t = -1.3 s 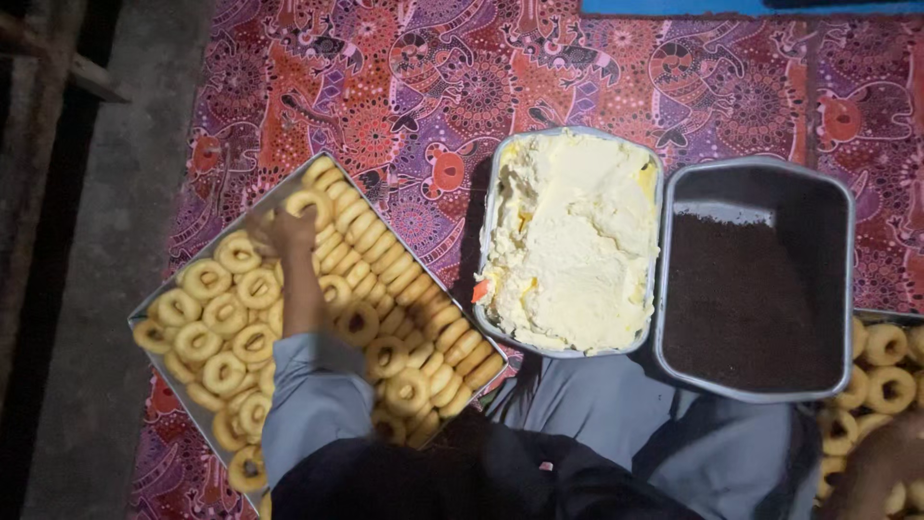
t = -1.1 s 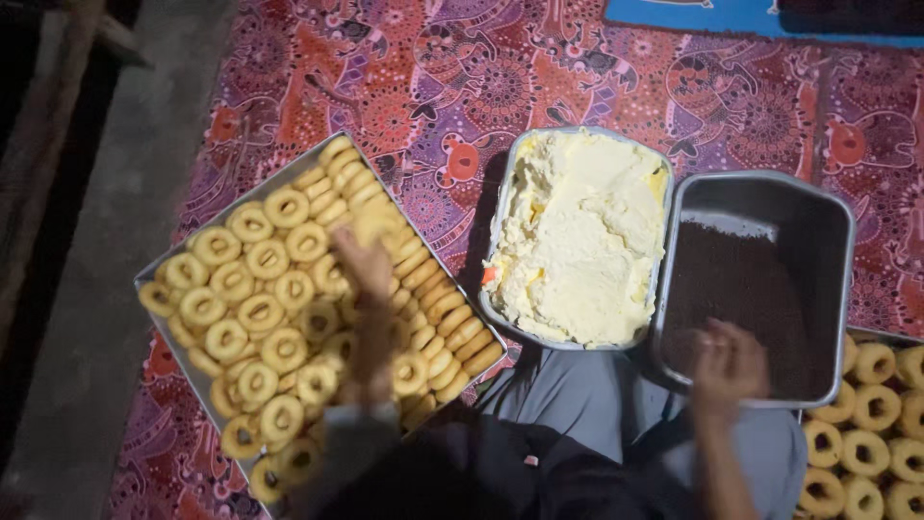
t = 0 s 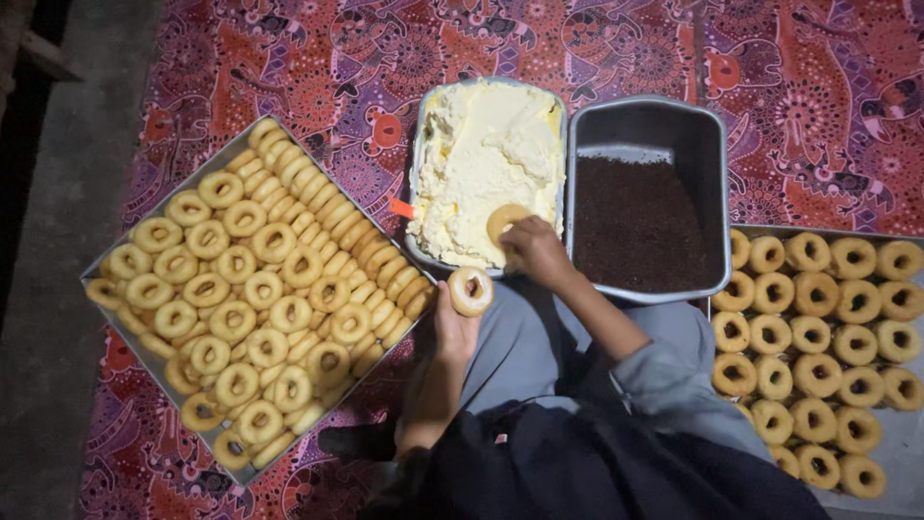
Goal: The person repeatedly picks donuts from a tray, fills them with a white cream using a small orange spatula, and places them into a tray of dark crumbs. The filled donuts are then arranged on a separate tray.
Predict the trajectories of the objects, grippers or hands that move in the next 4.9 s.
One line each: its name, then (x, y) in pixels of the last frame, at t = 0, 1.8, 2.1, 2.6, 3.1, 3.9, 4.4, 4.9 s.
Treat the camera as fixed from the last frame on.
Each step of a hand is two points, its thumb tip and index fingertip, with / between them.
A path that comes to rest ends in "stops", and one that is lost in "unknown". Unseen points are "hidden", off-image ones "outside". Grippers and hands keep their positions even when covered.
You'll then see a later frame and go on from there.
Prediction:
golden ring donut: (508, 225) (826, 325) (903, 425) stops
golden ring donut: (469, 290) (815, 339) hidden hidden hidden hidden hidden hidden
golden ring donut: hidden hidden hidden (351, 310) (428, 297) (541, 264) (475, 215) (444, 266)
golden ring donut: hidden hidden hidden hidden (415, 308) (441, 303) (411, 306) (439, 283)
left hand: (438, 283)/(467, 268) (624, 242)/(619, 211) (437, 272)/(428, 266) (348, 298)/(318, 295) (422, 303)/(415, 290) (453, 308)/(435, 298) (393, 295)/(409, 281) (410, 267)/(443, 255)
right hand: (501, 263)/(495, 245) (838, 343)/(836, 333) (923, 419)/outside (922, 393)/outside (544, 303)/(553, 275) (561, 259)/(549, 245) (472, 245)/(471, 227) (464, 279)/(460, 263)

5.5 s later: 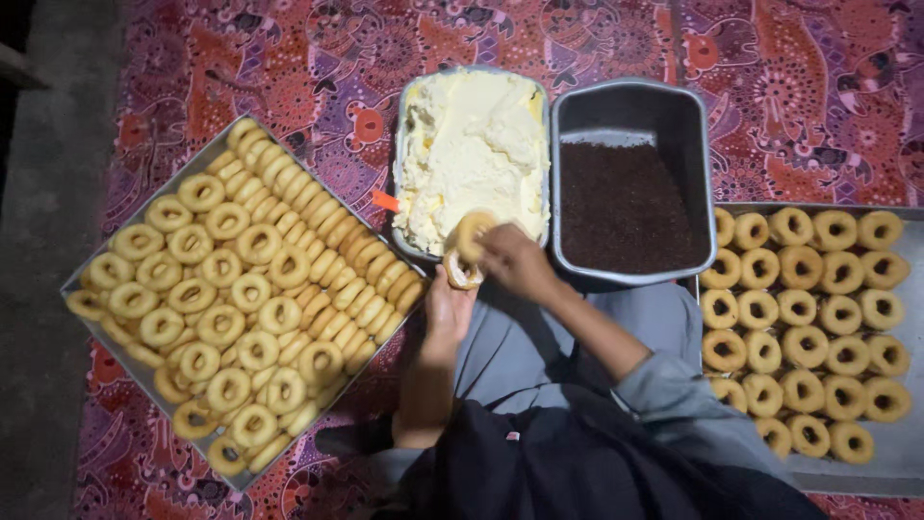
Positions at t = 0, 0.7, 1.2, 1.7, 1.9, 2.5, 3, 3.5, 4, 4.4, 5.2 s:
golden ring donut: (474, 235) (654, 213) (630, 211) (905, 355) outside (907, 434) (882, 436) stops
golden ring donut: (462, 269) (615, 225) (624, 222) (883, 362) hidden hidden hidden hidden hidden hidden hidden
golden ring donut: hidden hidden hidden hidden hidden hidden (319, 355) (358, 306) (445, 276) (455, 252) (622, 212)
golden ring donut: hidden hidden hidden hidden hidden hidden hidden (355, 322) (435, 304) (442, 289) (537, 243)
left hand: (434, 263)/(456, 247) (610, 227)/(606, 224) (602, 211)/(621, 205) (576, 220)/(567, 201) (489, 245)/(484, 233) (291, 373)/(251, 397) (321, 354)/(291, 353) (371, 319)/(337, 303) (405, 287)/(427, 282) (411, 281)/(438, 267) (518, 237)/(529, 227)
right hand: (482, 262)/(478, 244) (661, 225)/(660, 215) (658, 218)/(674, 197) (904, 362)/(922, 360) outside (922, 404)/outside (754, 321)/(778, 302) (544, 296)/(549, 271) (449, 292)/(444, 275) (460, 280)/(453, 266) (598, 229)/(599, 220)

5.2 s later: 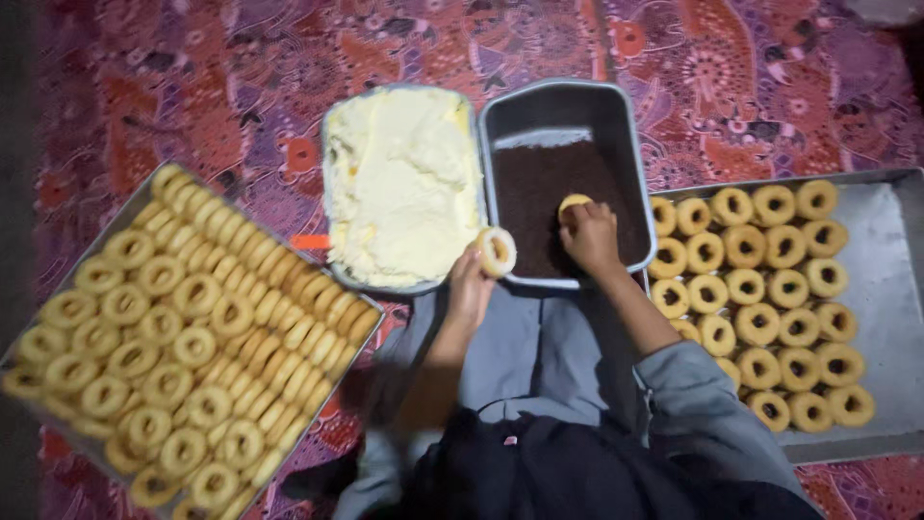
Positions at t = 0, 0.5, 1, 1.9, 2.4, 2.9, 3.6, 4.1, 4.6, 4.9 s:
golden ring donut: (576, 209) (592, 176) (727, 184) (839, 195) stops
golden ring donut: (497, 251) (551, 190) (715, 199) hidden hidden hidden hidden hidden hidden hidden
golden ring donut: hidden hidden hidden hidden (157, 273) (194, 277) (378, 324) (406, 339) (377, 307) (401, 259)
golden ring donut: hidden hidden hidden hidden (227, 299) (239, 291) (369, 352) (398, 347) (383, 325) (386, 313)
left hand: (476, 248)/(487, 236) (536, 184)/(548, 182) (561, 192)/(553, 176) (233, 340)/(241, 343) (228, 297)/(180, 294) (199, 278)/(170, 281) (369, 347)/(344, 322) (371, 324)/(403, 312) (357, 322)/(380, 298) (358, 321)/(379, 298)
right hand: (555, 231)/(554, 222) (591, 202)/(591, 183) (731, 199)/(733, 183) (793, 206)/(808, 207) (690, 243)/(697, 232) (636, 243)/(638, 232) (432, 324)/(432, 289) (410, 355)/(407, 338) (394, 316)/(388, 296) (403, 294)/(395, 279)

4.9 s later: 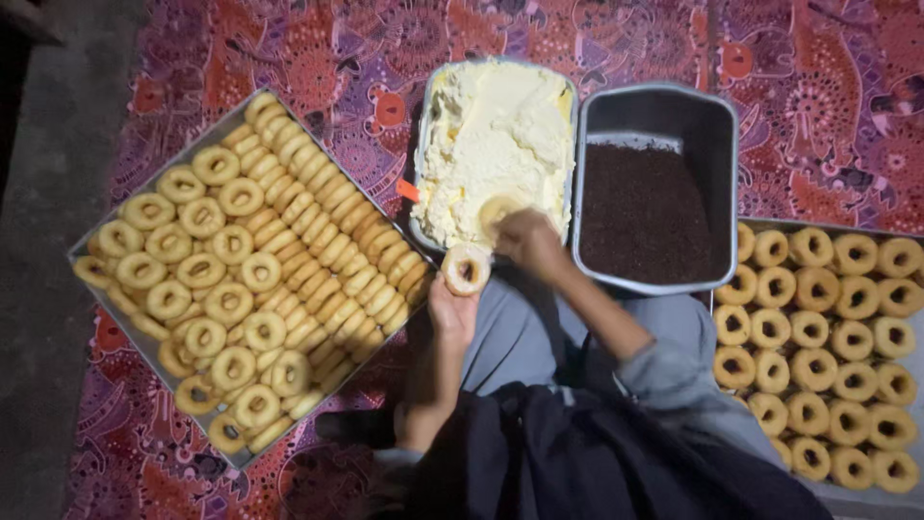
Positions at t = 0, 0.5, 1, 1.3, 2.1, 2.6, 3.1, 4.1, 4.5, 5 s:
golden ring donut: (501, 218) (519, 249) (655, 219) (642, 200) outside outside stops
golden ring donut: (466, 269) (510, 269) (627, 191) (647, 210) hidden hidden hidden hidden hidden hidden
golden ring donut: hidden hidden hidden hidden hidden hidden (244, 374) (349, 304) (489, 293) (470, 315)
golden ring donut: hidden hidden hidden hidden hidden hidden hidden (337, 318) (487, 342) (448, 322)
left hand: (436, 271)/(458, 255) (487, 258)/(507, 244) (628, 195)/(621, 184) (617, 203)/(631, 198) (521, 234)/(516, 216) (343, 329)/(317, 322) (248, 359)/(207, 365) (353, 300)/(321, 292) (478, 347)/(481, 319) (427, 309)/(454, 294)
right hand: (495, 251)/(491, 236) (546, 266)/(543, 250) (682, 224)/(676, 209) (676, 216)/(696, 191) outside outside (760, 322)/(772, 318) (473, 324)/(469, 302) (515, 295)/(507, 292) (477, 323)/(472, 301)

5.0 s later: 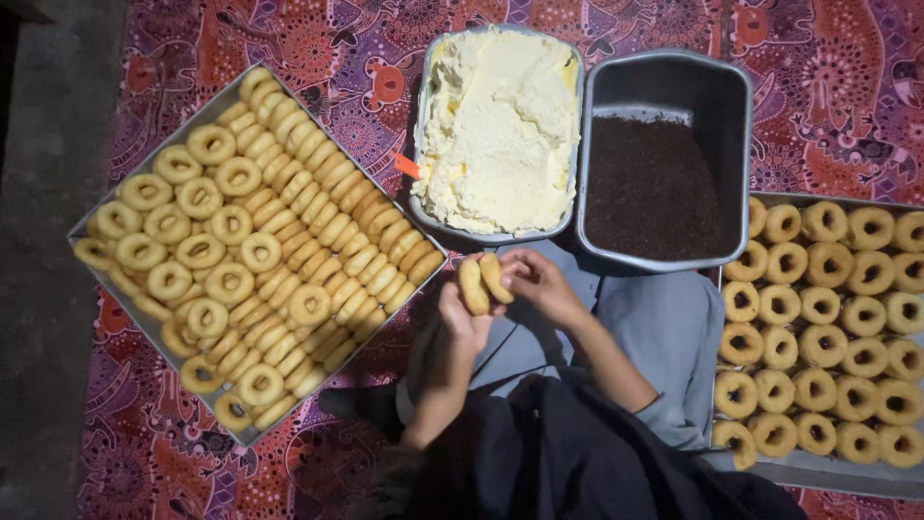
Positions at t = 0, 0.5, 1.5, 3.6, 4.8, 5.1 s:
golden ring donut: (495, 277) (487, 215) (551, 228) hidden outside outside
golden ring donut: (472, 286) (459, 266) (519, 247) hidden hidden hidden
golden ring donut: (309, 305) (309, 305) (309, 305) (309, 305) (486, 314) (545, 262)
golden ring donut: hidden hidden hidden hidden (494, 344) (493, 285)
left hand: (450, 273)/(477, 257) (425, 259)/(457, 246) (498, 238)/(522, 226) (347, 258)/(300, 249) (486, 321)/(484, 300) (484, 280)/(489, 260)
right hand: (504, 283)/(498, 262) (489, 241)/(485, 225) (557, 252)/(551, 236) (905, 247)/outside (501, 315)/(494, 299) (546, 276)/(547, 252)

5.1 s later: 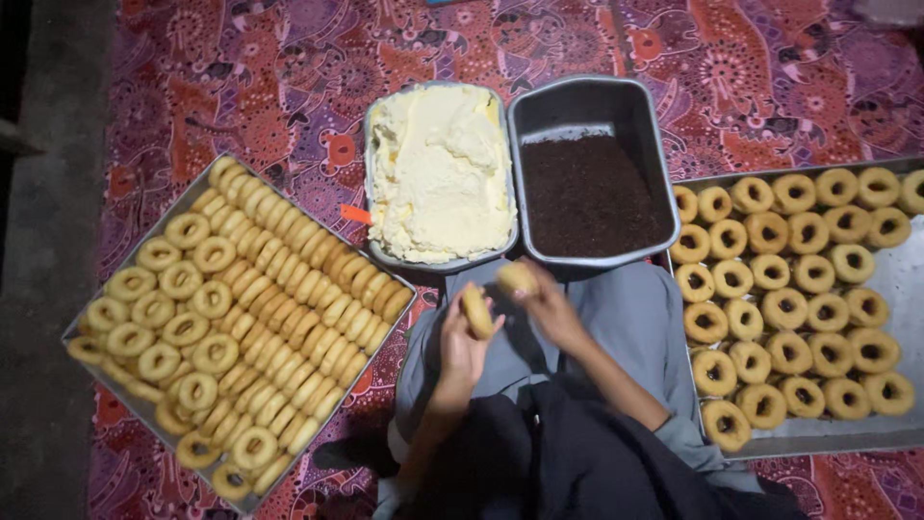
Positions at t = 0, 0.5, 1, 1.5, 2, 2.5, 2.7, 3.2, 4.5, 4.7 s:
golden ring donut: (517, 280) (424, 288) (440, 242) (442, 242) (586, 209) (603, 182) (593, 194) (710, 195) hidden hidden
golden ring donut: (475, 311) (413, 302) (434, 291) (437, 291) (533, 246) (571, 216) (581, 213) hidden hidden hidden
golden ring donut: hidden hidden hidden hidden hidden hidden hidden hidden (468, 341) (493, 328)
golden ring donut: hidden hidden hidden hidden hidden hidden hidden hidden (450, 340) (476, 322)
left hand: (466, 307)/(468, 288) (390, 294)/(409, 277) (401, 292)/(427, 274) (409, 288)/(428, 270) (517, 243)/(526, 234) (560, 209)/(572, 201) (566, 205)/(577, 195) (407, 293)/(411, 283) (449, 325)/(453, 308) (481, 316)/(476, 295)
right hand: (521, 293)/(519, 271) (433, 304)/(430, 285) (443, 267)/(438, 256) (450, 259)/(446, 248) (578, 230)/(579, 220) (612, 211)/(614, 191) (610, 203)/(625, 177) (713, 204)/(713, 210) (481, 343)/(481, 326) (502, 329)/(505, 314)

